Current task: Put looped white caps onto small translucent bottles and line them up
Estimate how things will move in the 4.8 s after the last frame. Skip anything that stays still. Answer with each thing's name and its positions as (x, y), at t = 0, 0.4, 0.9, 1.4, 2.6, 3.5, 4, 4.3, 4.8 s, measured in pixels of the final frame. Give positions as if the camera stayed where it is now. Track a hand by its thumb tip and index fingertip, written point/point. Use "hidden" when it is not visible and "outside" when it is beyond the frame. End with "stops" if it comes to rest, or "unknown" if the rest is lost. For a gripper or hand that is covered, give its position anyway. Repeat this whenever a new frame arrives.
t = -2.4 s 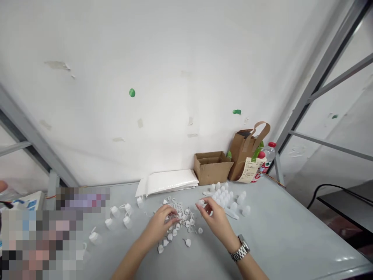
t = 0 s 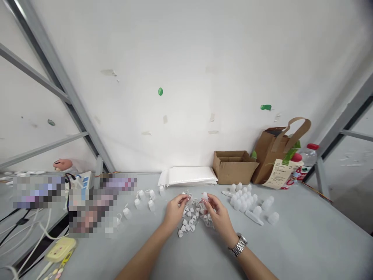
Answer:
small translucent bottle: (205, 198) (201, 201) (198, 204) (198, 204) (197, 207) (196, 211) (195, 208) (195, 208) (197, 205)
white plastic loop strap: (186, 195) (186, 196) (186, 195) (187, 194) (185, 198) (187, 198) (181, 194) (186, 196) (194, 192)
left hand: (187, 199)/(190, 198) (186, 197)/(187, 197) (185, 195)/(184, 193) (186, 195)/(186, 193) (184, 194)/(184, 195) (188, 196)/(188, 199) (182, 189)/(180, 193) (187, 193)/(186, 197) (193, 199)/(197, 197)
right hand: (205, 201)/(203, 196) (200, 205)/(199, 199) (199, 208)/(197, 201) (199, 209)/(196, 201) (198, 212)/(196, 207) (198, 214)/(194, 208) (196, 214)/(195, 209) (196, 214)/(194, 210) (197, 212)/(197, 207)

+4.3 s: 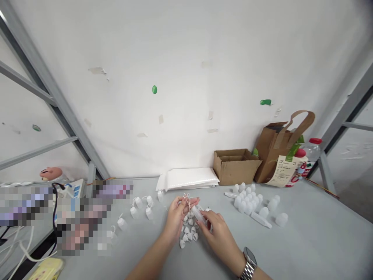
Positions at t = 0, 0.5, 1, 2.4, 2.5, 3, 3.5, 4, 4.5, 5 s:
white plastic loop strap: (188, 201) (196, 196) (197, 196) (192, 201) (192, 201) (197, 198) (195, 198) (192, 199) (191, 201) (191, 208)
left hand: (188, 197)/(187, 202) (195, 204)/(200, 201) (197, 208)/(202, 202) (196, 211)/(203, 207) (196, 210)/(202, 206) (195, 210)/(203, 204) (193, 209)/(200, 204) (192, 209)/(199, 205) (193, 207)/(199, 205) (195, 207)/(203, 206)
right hand: (200, 221)/(196, 216) (201, 218)/(200, 212) (202, 218)/(201, 218) (205, 219)/(200, 220) (204, 219)/(200, 218) (201, 219)/(202, 221) (198, 220)/(200, 221) (196, 221)/(199, 222) (196, 222)/(196, 224) (203, 217)/(196, 226)

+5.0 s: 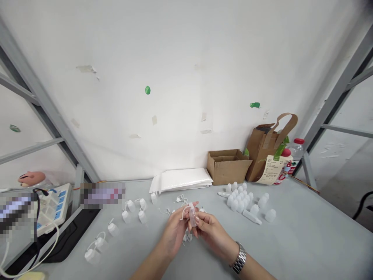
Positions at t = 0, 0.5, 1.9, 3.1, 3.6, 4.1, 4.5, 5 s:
small translucent bottle: (192, 216) (195, 211) (200, 205) (190, 220) (194, 219) stops
white plastic loop strap: (185, 209) (188, 199) (191, 193) (179, 209) (180, 211) (181, 215) (185, 203) (190, 203)
left hand: (189, 208)/(197, 206) (188, 204)/(191, 200) (190, 214)/(189, 214) (187, 205)/(191, 205) (189, 207)/(192, 207) (191, 208)/(190, 209) (188, 206)/(190, 206) (188, 206)/(190, 205)
right hand: (196, 217)/(190, 227) (200, 211)/(193, 219) (202, 209)/(197, 212) (189, 226)/(192, 227) (194, 224)/(195, 224) (195, 225)/(195, 224) (196, 214)/(190, 220) (195, 214)/(192, 221)

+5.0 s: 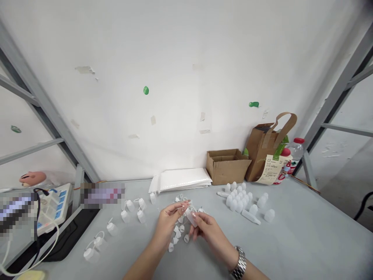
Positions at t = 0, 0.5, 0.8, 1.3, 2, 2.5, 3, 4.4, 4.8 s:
small translucent bottle: (192, 218) (191, 216) (190, 220) (192, 218) (185, 229) (186, 222) (188, 220) (180, 189) (163, 200)
white plastic loop strap: (188, 203) (188, 204) (192, 209) (192, 204) (176, 220) (176, 207) (181, 205) (175, 180) (165, 192)
white nozzle cap: (188, 212) (186, 211) (187, 213) (186, 212) (180, 222) (182, 215) (184, 213) (177, 184) (163, 196)
left hand: (186, 206)/(188, 205) (186, 206)/(187, 206) (187, 209)/(188, 208) (183, 203)/(190, 200) (184, 210)/(185, 207) (177, 200)/(179, 197) (179, 202)/(182, 200) (182, 223)/(186, 220) (192, 240)/(200, 232)
right hand: (192, 214)/(190, 221) (189, 221)/(191, 220) (195, 216)/(191, 230) (197, 210)/(194, 233) (187, 227)/(189, 244) (190, 220)/(190, 236) (190, 217)/(191, 234) (178, 190)/(180, 190) (161, 201)/(165, 203)

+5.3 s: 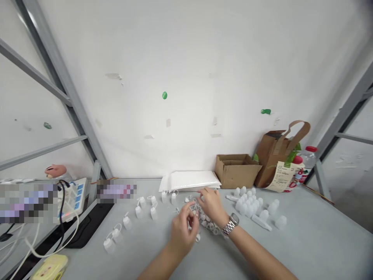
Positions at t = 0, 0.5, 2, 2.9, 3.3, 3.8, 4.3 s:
left hand: (197, 216)/(197, 204) (195, 213)/(195, 211) (195, 206)/(195, 206) (198, 208)/(197, 210) (199, 206)/(196, 203) (197, 203)/(199, 203) (200, 207)/(200, 208)
right hand: (199, 196)/(197, 193) (239, 197)/(240, 199) (209, 212)/(208, 212) stops

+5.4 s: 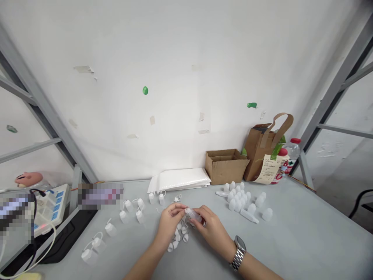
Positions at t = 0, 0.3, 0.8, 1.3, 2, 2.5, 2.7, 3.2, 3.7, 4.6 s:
left hand: (188, 209)/(186, 208) (188, 209)/(189, 208) (188, 209)/(187, 208) (187, 208)/(186, 206) (190, 208)/(190, 207) (189, 208)/(192, 205) (191, 210)/(194, 204) (187, 210)/(193, 211) (188, 211)/(192, 207) (186, 209)/(193, 210)
right hand: (193, 219)/(190, 214) (195, 218)/(191, 212) (195, 219)/(191, 213) (195, 222)/(190, 215) (196, 220)/(190, 212) (196, 217)/(191, 210) (195, 218)/(190, 211) (187, 223)/(186, 221) (190, 221)/(190, 221) (188, 222)/(190, 225)

